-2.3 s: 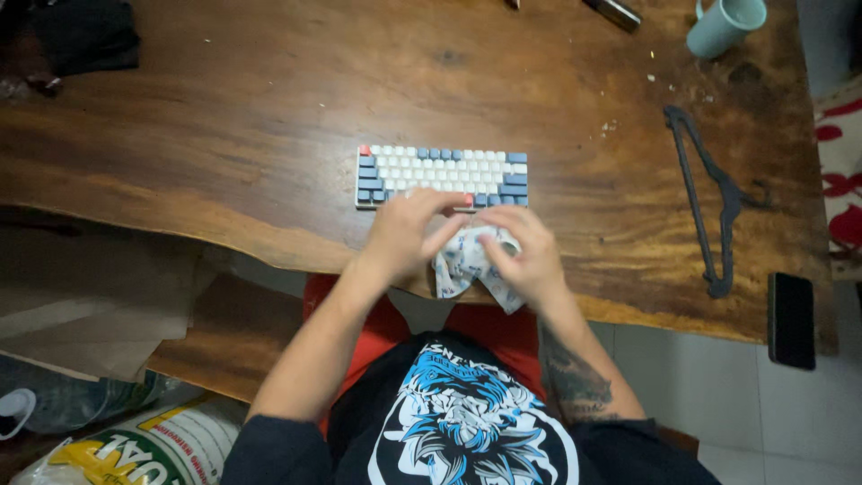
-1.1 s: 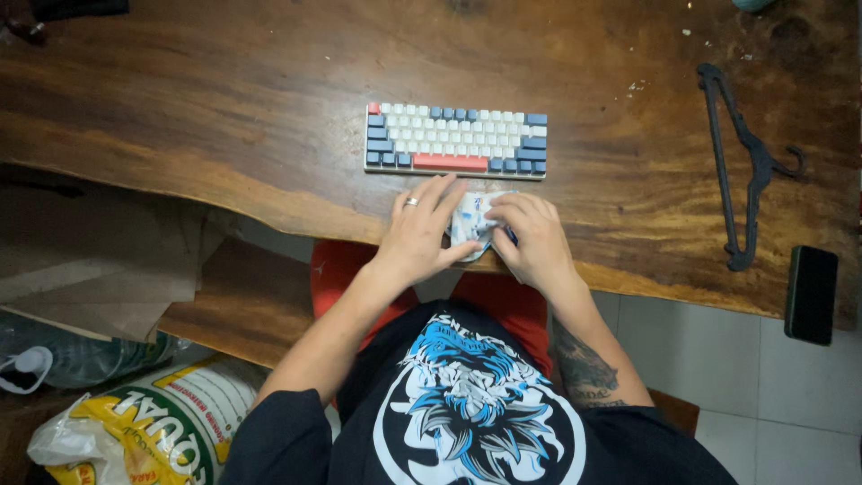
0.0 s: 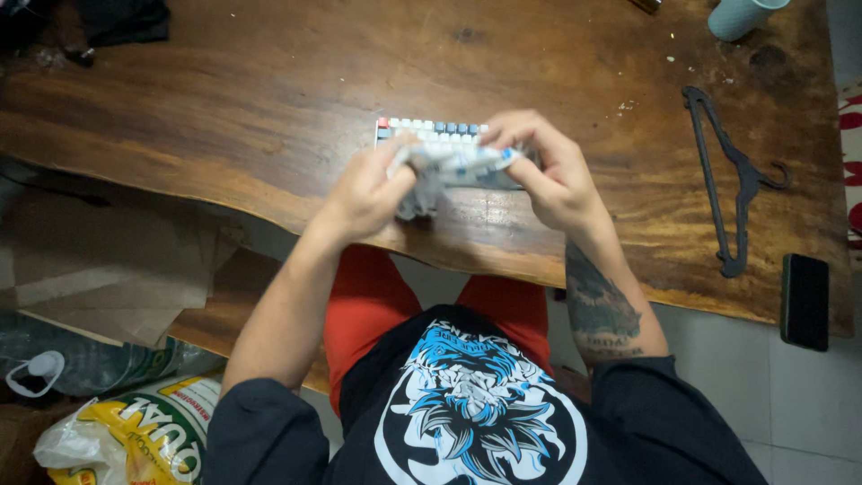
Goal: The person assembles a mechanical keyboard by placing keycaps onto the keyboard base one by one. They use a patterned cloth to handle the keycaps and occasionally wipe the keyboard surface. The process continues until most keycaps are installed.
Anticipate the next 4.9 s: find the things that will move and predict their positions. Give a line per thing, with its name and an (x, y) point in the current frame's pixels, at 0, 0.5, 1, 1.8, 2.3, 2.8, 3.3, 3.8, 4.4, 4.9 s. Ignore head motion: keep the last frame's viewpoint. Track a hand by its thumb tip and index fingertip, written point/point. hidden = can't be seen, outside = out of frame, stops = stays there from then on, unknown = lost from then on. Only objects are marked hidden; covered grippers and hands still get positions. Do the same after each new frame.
white cloth with blue pattern: (447, 170) (444, 226) (454, 245) (469, 230) (485, 226) (464, 210) (483, 207) (459, 133) (433, 141) (432, 166)
left hand: (407, 173)/(425, 168) (425, 255)/(427, 216) (446, 229)/(443, 205) (440, 241)/(450, 216) (470, 227)/(472, 205) (436, 228)/(439, 202) (438, 210)/(429, 168) (436, 190)/(413, 109) (433, 191)/(411, 125) (433, 196)/(409, 124)
right hand: (505, 166)/(498, 153) (449, 207)/(446, 168) (463, 211)/(458, 198) (507, 233)/(499, 216) (511, 233)/(521, 194) (468, 231)/(481, 218) (480, 215)/(508, 193) (458, 145)/(463, 119) (435, 157)/(432, 134) (437, 177)/(433, 161)

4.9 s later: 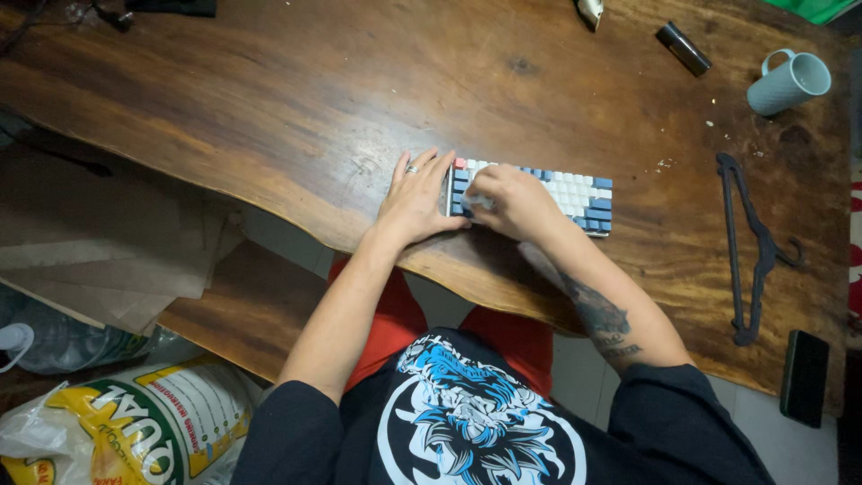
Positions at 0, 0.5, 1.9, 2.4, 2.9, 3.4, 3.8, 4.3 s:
white cloth with blue pattern: (477, 202) (475, 166) (485, 164) (504, 188) (503, 203) (494, 190) (518, 204) (511, 195)
white and blue mechanical keyboard: (531, 197) (531, 198) (534, 199) (540, 200) (542, 202) stops
right hand: (474, 210)/(473, 195) (472, 170)/(475, 153) (483, 173)/(487, 158) (497, 194)/(499, 177) (496, 204)/(495, 192) (491, 196)/(489, 182) (510, 207)/(512, 194) (506, 197)/(506, 184)

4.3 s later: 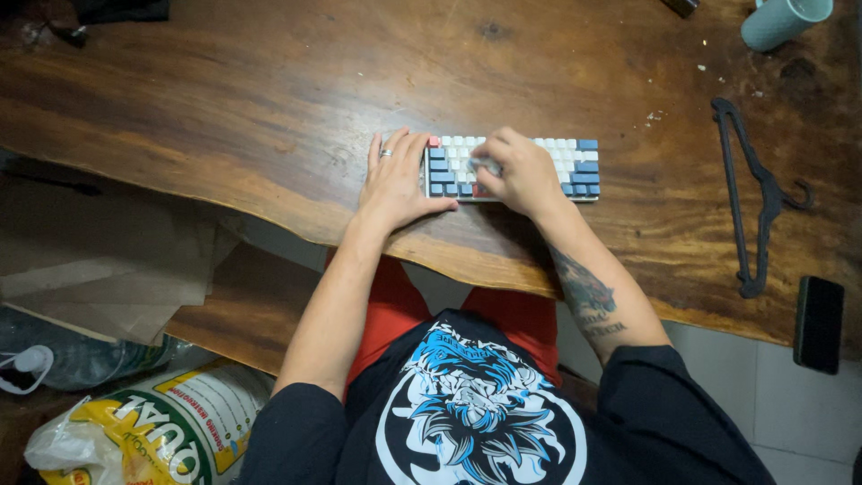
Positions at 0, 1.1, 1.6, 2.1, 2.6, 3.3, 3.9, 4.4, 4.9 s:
white cloth with blue pattern: (486, 166) (521, 192) (519, 157) (539, 173) (522, 166) (538, 147) (558, 157) (552, 181) (549, 150)
left hand: (452, 209)/(427, 134) (467, 210)/(448, 131) (466, 208)/(446, 132) (464, 206)/(445, 133) (462, 207)/(444, 133) (459, 210)/(436, 119) (459, 211)/(430, 122) stops
right hand: (481, 169)/(480, 155) (514, 194)/(515, 180) (513, 162)/(513, 149) (533, 174)/(534, 162) (518, 168)/(518, 155) (531, 150)/(532, 138) (552, 160)/(553, 148) (546, 182)/(548, 170) (545, 153)/(544, 141)

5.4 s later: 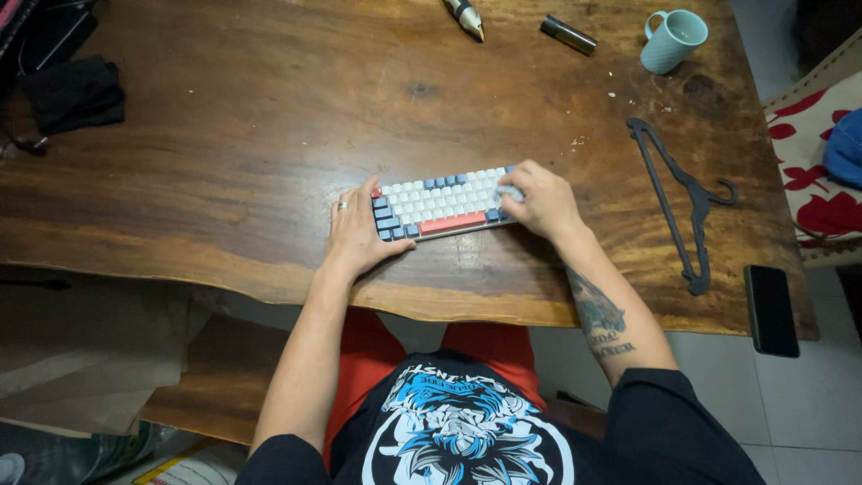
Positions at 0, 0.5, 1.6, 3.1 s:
white cloth with blue pattern: (509, 194) (487, 199) (532, 212) (443, 232)
left hand: (411, 248)/(374, 175) (412, 248)/(375, 175) (413, 249)/(377, 175) (392, 270)/(384, 219)
right hand: (504, 195)/(503, 184) (483, 201)/(482, 190) (528, 209)/(528, 198) (439, 237)/(436, 224)

